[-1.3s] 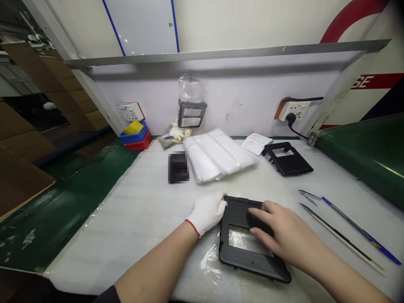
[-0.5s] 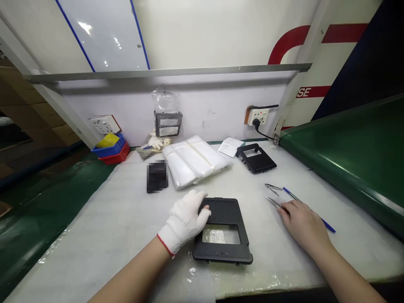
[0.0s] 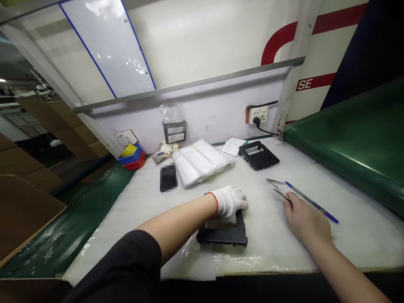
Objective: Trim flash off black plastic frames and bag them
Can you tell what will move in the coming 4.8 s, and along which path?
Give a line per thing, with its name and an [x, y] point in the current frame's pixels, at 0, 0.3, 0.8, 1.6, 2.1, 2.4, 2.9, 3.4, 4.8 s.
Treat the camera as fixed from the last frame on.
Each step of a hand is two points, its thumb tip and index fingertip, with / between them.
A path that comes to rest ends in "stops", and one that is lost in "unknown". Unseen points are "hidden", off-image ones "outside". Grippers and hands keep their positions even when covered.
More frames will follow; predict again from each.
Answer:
black plastic frame with window: [222, 229] [218, 196] [204, 212] [203, 208] stops
white-handled trimming knife: [297, 206] [299, 208] [280, 209] [246, 213] stops
left hand: [232, 217]/[243, 212] [217, 184]/[209, 179] [214, 239]/[208, 220] [220, 227]/[221, 224] stops
right hand: [288, 200]/[287, 198] [289, 200]/[286, 196] [270, 201]/[269, 202] [238, 213]/[236, 216] [239, 213]/[237, 216] [239, 213]/[236, 217] [238, 214]/[236, 218] stops

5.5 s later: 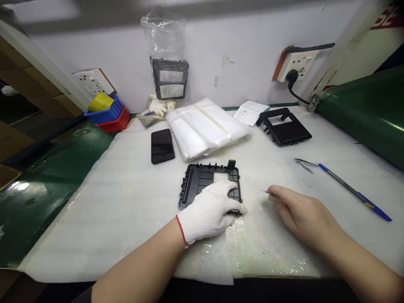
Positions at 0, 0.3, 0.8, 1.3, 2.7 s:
white-handled trimming knife: [297, 206] [278, 208] stops
right hand: [273, 198]/[265, 195] [258, 205]/[253, 206] [258, 207]/[255, 211] [259, 207]/[256, 211] [256, 201]/[255, 206]

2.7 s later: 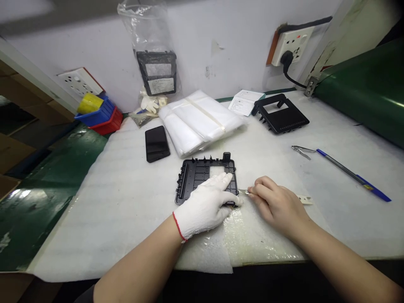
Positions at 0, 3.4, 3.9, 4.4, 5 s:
white-handled trimming knife: [276, 196] outside stops

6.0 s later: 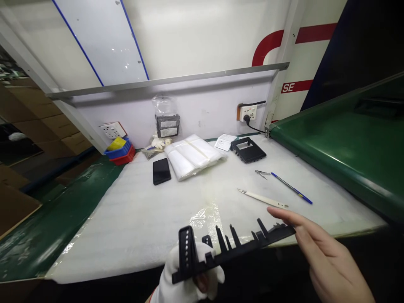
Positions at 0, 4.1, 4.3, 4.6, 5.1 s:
black plastic frame with window: [230, 250] [159, 229] [163, 218] [164, 212] [160, 214]
left hand: [212, 268]/[219, 302] [186, 195]/[185, 192] [174, 201]/[170, 196] [155, 205]/[157, 209] [156, 214]/[154, 214]
right hand: [291, 230]/[273, 213] [160, 201]/[161, 190] [187, 163]/[194, 158] [186, 169]/[184, 166] unknown

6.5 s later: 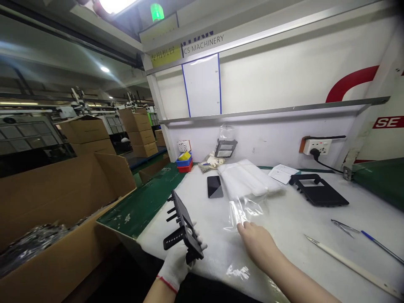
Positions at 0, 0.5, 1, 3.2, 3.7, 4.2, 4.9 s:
black plastic frame with window: [185, 227] [204, 246] [252, 263] hidden hidden [248, 242] [245, 239]
clear plastic bag: [245, 212] [248, 228] [243, 220] hidden [206, 251] [256, 247] [247, 242]
left hand: [197, 230]/[194, 221] [217, 240]/[222, 233] [230, 255]/[245, 250] unknown
right hand: [255, 239]/[243, 240] [253, 243]/[261, 254] [255, 241]/[267, 256] unknown

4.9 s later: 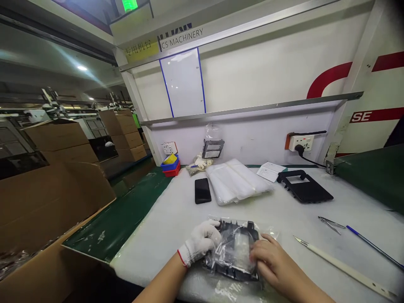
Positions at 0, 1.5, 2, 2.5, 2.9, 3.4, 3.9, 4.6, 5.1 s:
black plastic frame with window: [234, 249] hidden hidden [155, 226] stops
black plastic frame with window: hidden outside outside [283, 234] [275, 268] [278, 271] [279, 273] [278, 275] [247, 220]
white-handled trimming knife: [344, 267] [344, 267] [344, 267] [344, 267] [344, 267] [344, 267] [344, 267] [390, 280] [399, 286]
clear plastic bag: [237, 251] hidden hidden [157, 221] stops
right hand: [261, 259]/[250, 265] outside outside [307, 274]/[293, 267] [307, 268]/[296, 253] [289, 258]/[281, 253] [268, 250]/[259, 243] [353, 253]/[359, 254] [358, 253]/[358, 260]

